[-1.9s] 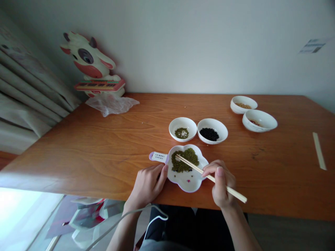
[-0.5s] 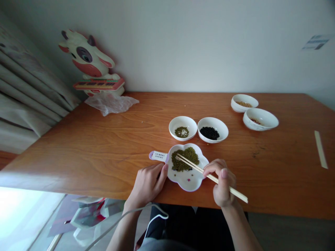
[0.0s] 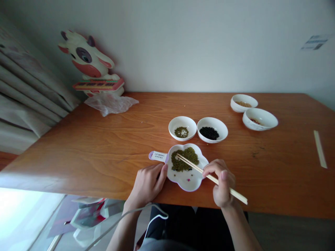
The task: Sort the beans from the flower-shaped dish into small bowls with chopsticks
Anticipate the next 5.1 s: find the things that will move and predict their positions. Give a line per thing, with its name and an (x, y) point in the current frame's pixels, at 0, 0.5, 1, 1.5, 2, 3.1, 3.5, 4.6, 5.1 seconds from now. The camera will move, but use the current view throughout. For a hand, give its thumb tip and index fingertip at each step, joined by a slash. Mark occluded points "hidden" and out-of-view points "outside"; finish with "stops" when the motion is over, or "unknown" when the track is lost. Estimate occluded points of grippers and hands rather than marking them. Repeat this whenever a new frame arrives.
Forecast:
pair of wooden chopsticks: (211, 178) (212, 178) (214, 178) (220, 183) (229, 170) (211, 178) (211, 178) (212, 180) (223, 180)
right hand: (225, 174)/(205, 180) (227, 174)/(205, 179) (229, 173)/(208, 179) (246, 185)/(214, 186) (262, 175)/(221, 168) (232, 176)/(206, 180) (229, 173)/(207, 180) (232, 177)/(208, 182) (272, 202)/(227, 189)

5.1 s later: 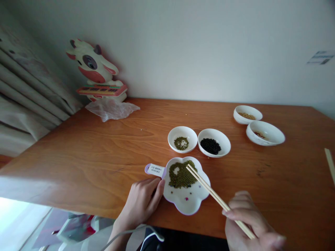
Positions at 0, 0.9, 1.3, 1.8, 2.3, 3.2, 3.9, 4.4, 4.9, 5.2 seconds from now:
pair of wooden chopsticks: (225, 207) (224, 202) (219, 191) (212, 198) (215, 213) (209, 213) (206, 208) (206, 211) (217, 192) (225, 180)
right hand: (284, 246)/(229, 218) (267, 223)/(223, 209) (269, 221)/(222, 201) (242, 212)/(211, 205) (271, 244)/(220, 225) (257, 233)/(209, 219) (248, 224)/(209, 218) (243, 218)/(208, 220) unknown

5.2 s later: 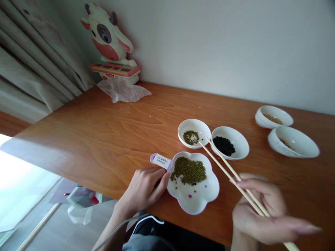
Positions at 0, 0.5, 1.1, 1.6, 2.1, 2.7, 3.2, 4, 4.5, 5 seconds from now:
pair of wooden chopsticks: (243, 190) (249, 191) (213, 144) (213, 144) (259, 169) (265, 218) (243, 223) (256, 221) (274, 201) (258, 211)
right hand: (324, 238)/(243, 190) (313, 213)/(245, 191) (218, 133)/(205, 143) (219, 132)/(206, 143) (317, 188)/(254, 171) outside/(270, 229) outside/(249, 239) outside/(269, 242) outside/(270, 199) outside/(258, 218)

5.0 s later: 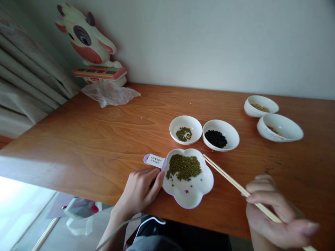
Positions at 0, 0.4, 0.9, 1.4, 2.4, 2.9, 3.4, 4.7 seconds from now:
pair of wooden chopsticks: (250, 197) (242, 200) (235, 199) (237, 199) (240, 202) (235, 201) (231, 199) (228, 203)
right hand: (315, 231)/(250, 203) (292, 225)/(239, 206) (272, 209)/(230, 204) (279, 210)/(234, 207) (273, 205)/(234, 206) (290, 224)/(232, 206) (253, 199)/(224, 202) (262, 213)/(221, 205)

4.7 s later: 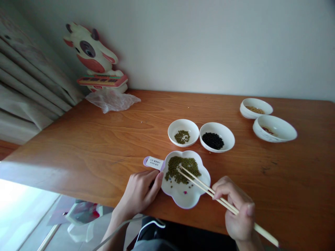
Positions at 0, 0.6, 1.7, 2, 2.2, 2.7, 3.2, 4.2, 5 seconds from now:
pair of wooden chopsticks: (223, 202) (223, 202) (220, 202) (219, 203) (218, 208) (217, 210) (218, 210) (217, 208) (221, 206)
right hand: (253, 209)/(217, 204) (250, 209)/(216, 204) (247, 210)/(212, 203) (242, 209)/(211, 203) (238, 215)/(208, 206) (238, 220)/(209, 211) (249, 225)/(211, 211) (227, 208)/(209, 210) (262, 228)/(213, 203)

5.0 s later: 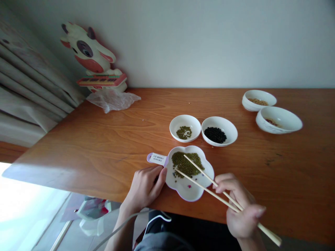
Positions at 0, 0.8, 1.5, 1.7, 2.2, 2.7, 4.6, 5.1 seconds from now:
pair of wooden chopsticks: (225, 197) (219, 196) (220, 192) (222, 192) (226, 194) (230, 203) (216, 192) hidden
right hand: (266, 216)/(217, 195) (237, 200)/(209, 194) (227, 185)/(209, 191) (231, 185)/(211, 190) (243, 188)/(216, 193) (247, 198)/(221, 208) (275, 220)/(223, 200) unknown

